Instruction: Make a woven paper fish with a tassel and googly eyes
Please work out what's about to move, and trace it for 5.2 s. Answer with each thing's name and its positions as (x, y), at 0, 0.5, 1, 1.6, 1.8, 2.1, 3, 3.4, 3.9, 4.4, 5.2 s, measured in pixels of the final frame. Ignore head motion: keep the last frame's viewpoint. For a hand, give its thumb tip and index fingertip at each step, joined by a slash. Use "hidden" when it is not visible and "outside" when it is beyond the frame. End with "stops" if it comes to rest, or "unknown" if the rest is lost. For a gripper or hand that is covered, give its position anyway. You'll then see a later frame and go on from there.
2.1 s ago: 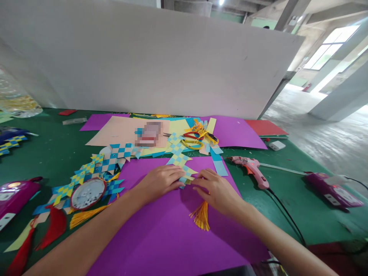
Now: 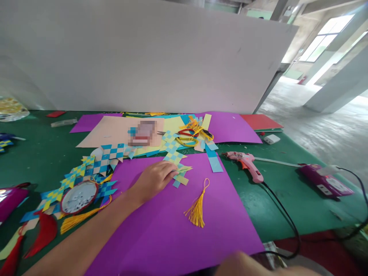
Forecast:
pink hot glue gun: (246, 161) (246, 161) (247, 158) (209, 168) (208, 170) (207, 170) (205, 173) (204, 175) (209, 172) (210, 173) (212, 172)

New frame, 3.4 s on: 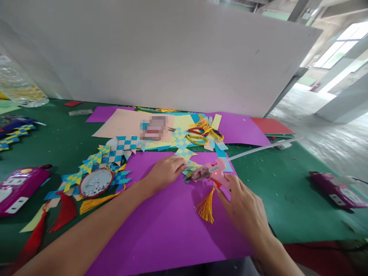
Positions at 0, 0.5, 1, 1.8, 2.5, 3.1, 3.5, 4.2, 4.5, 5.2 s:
pink hot glue gun: (217, 172) (222, 169) (223, 170) (225, 169) (221, 166) (217, 168) (216, 172) (220, 170) (223, 170) (266, 160)
right hand: (219, 185)/(223, 180) (223, 182)/(228, 180) (227, 185)/(231, 181) (229, 184)/(232, 179) (223, 180)/(226, 177) (221, 183)/(223, 179) (222, 186)/(222, 181) (223, 185)/(227, 182) (223, 186)/(230, 180) (265, 167)/(276, 170)

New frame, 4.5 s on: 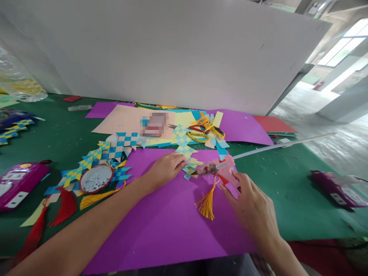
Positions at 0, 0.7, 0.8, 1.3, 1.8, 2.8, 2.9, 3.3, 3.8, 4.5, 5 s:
yellow tassel: (207, 204) (207, 204) (207, 204) (207, 204) (207, 204) (223, 203) (217, 201) (209, 183) (205, 184) (203, 180) (202, 192)
pink hot glue gun: (224, 168) (267, 158) (265, 158) (257, 154) (259, 153) (254, 157) stops
right hand: (224, 183)/(231, 178) (267, 165)/(278, 168) (263, 163)/(273, 166) (254, 159)/(264, 160) (259, 160)/(265, 155) (219, 185)/(216, 186) (213, 183)/(213, 182) (201, 179)/(199, 178) (198, 177)/(194, 178) (196, 173)/(194, 176) (197, 186)/(193, 188)

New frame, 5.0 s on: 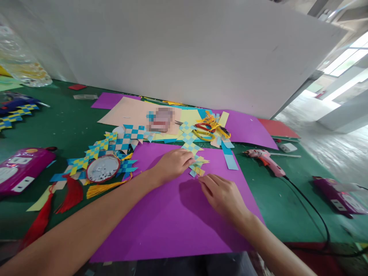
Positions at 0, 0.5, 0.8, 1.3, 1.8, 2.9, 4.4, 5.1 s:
yellow tassel: (207, 189) (208, 193) (209, 196) stops
yellow and black utility knife: (224, 132) (224, 132) (224, 132) (222, 129) (238, 118) (231, 168) (226, 129) (226, 129)
left hand: (194, 159)/(194, 161) (195, 160)/(194, 162) (195, 160)/(193, 163) (195, 160)/(193, 162) (195, 159)/(194, 161) (195, 159)/(193, 162) (198, 170)/(194, 164) (198, 171)/(195, 166)
right hand: (204, 182)/(199, 184) (201, 184)/(195, 184) (209, 176)/(206, 177) (221, 133)/(225, 133) (241, 126)/(243, 126) (247, 171)/(238, 163) (214, 162)/(204, 157) (210, 174)/(197, 174)

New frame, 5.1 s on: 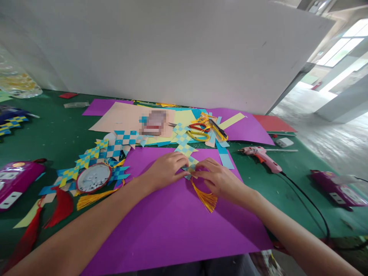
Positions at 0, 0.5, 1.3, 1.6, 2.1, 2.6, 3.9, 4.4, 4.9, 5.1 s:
yellow tassel: (206, 199) (194, 185) (194, 187) (202, 204) stops
left hand: (191, 174)/(189, 168) (192, 173)/(195, 173) (188, 175)/(195, 178) (190, 175)/(196, 174) stops
right hand: (204, 176)/(191, 177) (197, 187)/(196, 192) (194, 189)/(198, 196) (200, 183)/(195, 176) (200, 184)/(196, 173) (201, 188)/(197, 167) (220, 170)/(219, 173) (266, 214)/(259, 212) (274, 174)/(260, 173) (236, 171)/(226, 167)

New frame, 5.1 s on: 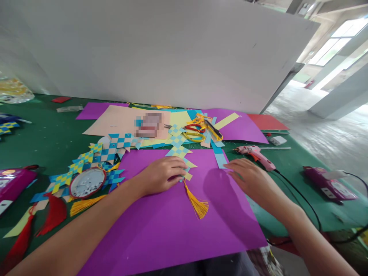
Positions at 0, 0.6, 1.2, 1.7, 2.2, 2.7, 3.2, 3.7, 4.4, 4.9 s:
yellow tassel: (197, 205) (197, 205) (197, 205) (193, 201) (194, 204) (186, 189) (186, 200) (186, 202) (187, 202) (189, 208)
left hand: (182, 178)/(189, 176) (181, 178)/(189, 176) (184, 181)/(189, 176) (177, 181)/(185, 173) (180, 185)/(188, 172) (179, 186)/(189, 174) (180, 186)/(191, 176) (182, 191)/(193, 176) (181, 191)/(190, 176) (171, 166)/(178, 155)
right hand: (229, 170)/(221, 167) (255, 198)/(255, 190) (200, 194)/(192, 181) (190, 201)/(185, 179) (195, 194)/(191, 172) (191, 213)/(184, 195) (191, 236)/(185, 218) (193, 243)/(186, 222) (190, 242)/(187, 224) (190, 175)/(187, 164)

